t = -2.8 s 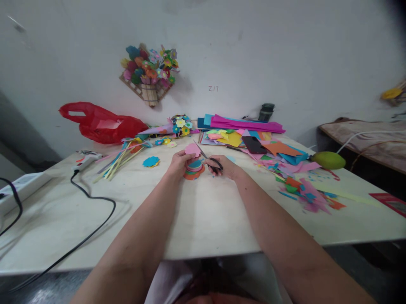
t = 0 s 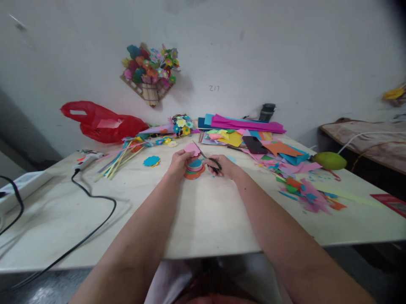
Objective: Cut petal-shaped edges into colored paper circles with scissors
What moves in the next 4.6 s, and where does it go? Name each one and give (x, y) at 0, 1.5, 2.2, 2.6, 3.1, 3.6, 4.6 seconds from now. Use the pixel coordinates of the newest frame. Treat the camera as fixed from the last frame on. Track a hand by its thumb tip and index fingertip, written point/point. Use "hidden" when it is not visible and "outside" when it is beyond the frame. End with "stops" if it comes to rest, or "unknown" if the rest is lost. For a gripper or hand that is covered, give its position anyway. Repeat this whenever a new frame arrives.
pink paper circle: (192, 149) (192, 151) (195, 154) (195, 155) (197, 157) stops

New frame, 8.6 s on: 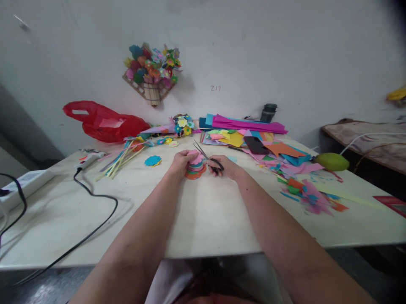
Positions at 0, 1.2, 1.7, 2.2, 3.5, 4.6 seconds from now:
black-handled scissors: (208, 159) (209, 158) (209, 159) (216, 152) (216, 150) (221, 149)
pink paper circle: (196, 157) (196, 157) (194, 155) (200, 159) (202, 158) (207, 155)
left hand: (201, 153)/(196, 155) (203, 153)/(199, 157) (204, 155)/(195, 159) (205, 160)/(202, 159) (207, 159)/(200, 161) (209, 163)/(206, 152)
right hand: (203, 162)/(209, 168) (204, 161)/(209, 167) (204, 162)/(209, 167) (207, 159)/(211, 153) (207, 158)/(211, 151) (212, 153)/(216, 150)

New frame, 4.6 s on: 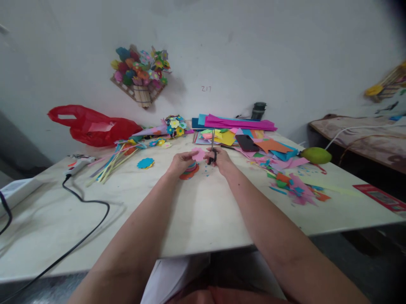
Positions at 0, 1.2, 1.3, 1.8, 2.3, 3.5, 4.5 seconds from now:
black-handled scissors: (213, 149) (205, 154) (203, 154) (202, 158) stops
pink paper circle: (199, 155) (190, 156) (190, 156) (190, 156) stops
left hand: (201, 163)/(198, 152) (196, 156)/(192, 156) (195, 155)/(192, 155) (196, 155)/(191, 156) (195, 156)/(190, 158) stops
right hand: (204, 153)/(208, 150) (197, 155)/(203, 158) (197, 157)/(202, 160) (196, 160)/(202, 164) (198, 160)/(201, 165) (198, 161)/(200, 166) (197, 164)/(203, 168)

